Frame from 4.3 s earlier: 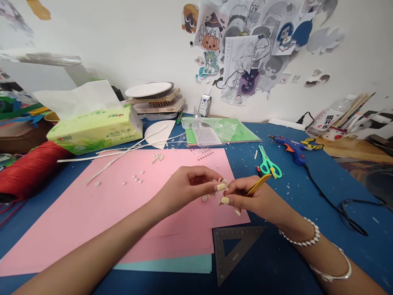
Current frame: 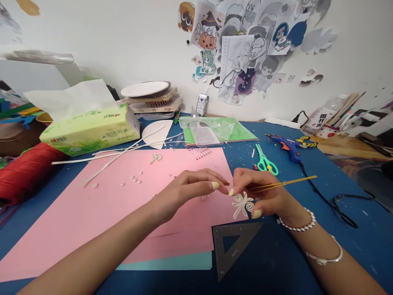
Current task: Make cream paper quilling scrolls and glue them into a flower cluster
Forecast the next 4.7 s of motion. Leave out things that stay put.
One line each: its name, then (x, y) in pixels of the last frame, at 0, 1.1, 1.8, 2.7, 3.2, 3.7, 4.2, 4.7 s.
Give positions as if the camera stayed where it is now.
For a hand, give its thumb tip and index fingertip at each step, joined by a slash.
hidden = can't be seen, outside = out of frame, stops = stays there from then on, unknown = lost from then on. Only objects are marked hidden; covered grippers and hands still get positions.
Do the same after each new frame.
yellow tweezers: (282, 184) (276, 181) (278, 178) (279, 181) (278, 182) (266, 181) (260, 187) (239, 181)
cream quilled scroll cluster: (243, 205) (259, 221) (239, 203) (234, 192) (233, 188) (224, 175) (222, 179) (218, 176)
left hand: (219, 186)/(228, 198) (236, 233)/(234, 229) (237, 224)/(241, 212) (224, 200)/(229, 199) (223, 195)/(229, 193) (213, 181)/(215, 179) (215, 184)/(217, 182) (211, 180)/(211, 182)
right hand: (251, 220)/(232, 195) (276, 229)/(244, 214) (249, 211)/(228, 193) (236, 198)/(230, 182) (234, 194)/(228, 179) (230, 186)/(223, 164) (230, 185)/(224, 173) (224, 183)/(220, 169)

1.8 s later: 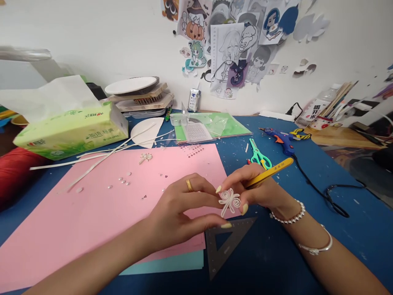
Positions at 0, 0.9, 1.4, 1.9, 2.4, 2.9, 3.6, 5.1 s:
yellow tweezers: (267, 174) (268, 178) (267, 179) (256, 177) (248, 183) (228, 177) (227, 167) (217, 176)
cream quilled scroll cluster: (229, 202) (224, 190) (222, 186) (214, 173) (213, 178) (211, 174) (201, 180) (201, 180)
left hand: (226, 223)/(229, 211) (212, 200)/(217, 198) (211, 195)/(216, 192) (202, 180)/(204, 178) (203, 182)/(206, 180) (201, 179)/(202, 180) (190, 173)/(189, 165) (183, 174)/(183, 161)
right hand: (237, 210)/(217, 191) (225, 196)/(217, 180) (223, 192)/(216, 177) (220, 184)/(213, 161) (219, 183)/(213, 171) (215, 181)/(210, 167) (218, 164)/(217, 154) (229, 175)/(228, 163)

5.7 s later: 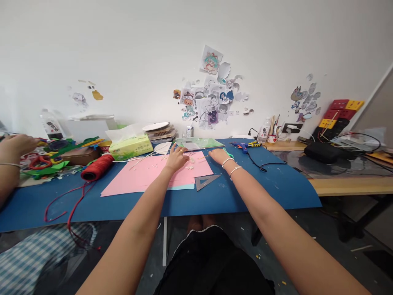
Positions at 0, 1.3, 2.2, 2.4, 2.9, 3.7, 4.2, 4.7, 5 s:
blue hot glue gun: (242, 147) (242, 147) (242, 147) (242, 147) (241, 144) (233, 138) (221, 142) (217, 144) (216, 145)
left hand: (190, 158)/(190, 153) (183, 144)/(183, 132) (177, 136)/(177, 127) (178, 135)/(178, 127) (180, 142)/(181, 137) (194, 164)/(195, 162) stops

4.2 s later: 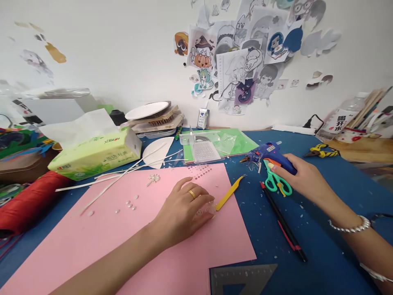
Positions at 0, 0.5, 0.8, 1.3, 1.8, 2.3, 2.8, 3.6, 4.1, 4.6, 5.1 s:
cream quilled scroll cluster: (205, 208) (204, 210) (206, 211) (209, 207) (210, 204) (213, 204) (212, 204) (207, 203) stops
blue hot glue gun: (270, 156) (261, 162) (259, 165) (257, 166) (258, 166) (257, 166) (256, 167) (252, 166) (252, 159) (246, 161) (244, 161)
left hand: (211, 210)/(216, 202) (213, 214)/(214, 207) (214, 214)/(215, 207) (211, 212)/(219, 200) (209, 209)/(218, 193) (211, 210)/(215, 189) (210, 207)/(216, 191) (206, 205)/(213, 183) stops
right hand: (270, 166)/(278, 167) (262, 173)/(273, 167) (260, 177)/(271, 169) (260, 177)/(271, 167) (261, 177)/(271, 168) (260, 178)/(271, 167) (261, 177)/(271, 167) (259, 176)/(267, 161) (261, 166)/(269, 150) (254, 168)/(261, 153) (255, 167)/(260, 152)

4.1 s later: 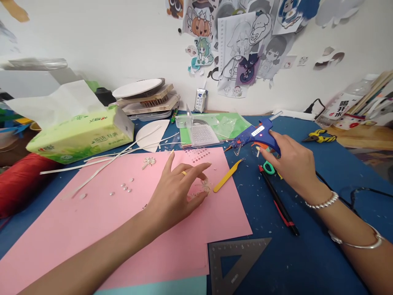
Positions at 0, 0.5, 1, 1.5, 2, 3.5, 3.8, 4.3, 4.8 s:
cream quilled scroll cluster: (206, 185) (205, 185) (206, 185) (206, 184) (196, 174) (198, 178) stops
cream quilled scroll cluster: (194, 196) (194, 196) (194, 196) (194, 196) (194, 196) (194, 196) (194, 196) (211, 222) hidden
blue hot glue gun: (258, 136) (250, 139) (249, 138) (255, 137) (265, 135) (253, 146) (253, 145) (251, 147) (251, 148)
left hand: (204, 189)/(212, 167) (204, 189)/(211, 167) (204, 188)/(211, 166) (204, 188)/(212, 166) (196, 176)/(198, 158) (161, 219)/(171, 200) (159, 213)/(168, 200) (210, 219)/(220, 220) (213, 202)/(223, 202)
right hand: (260, 149)/(270, 133) (252, 151)/(261, 136) (253, 151)/(260, 136) (256, 150)/(266, 134) (265, 148)/(274, 131) (254, 158)/(262, 142) stops

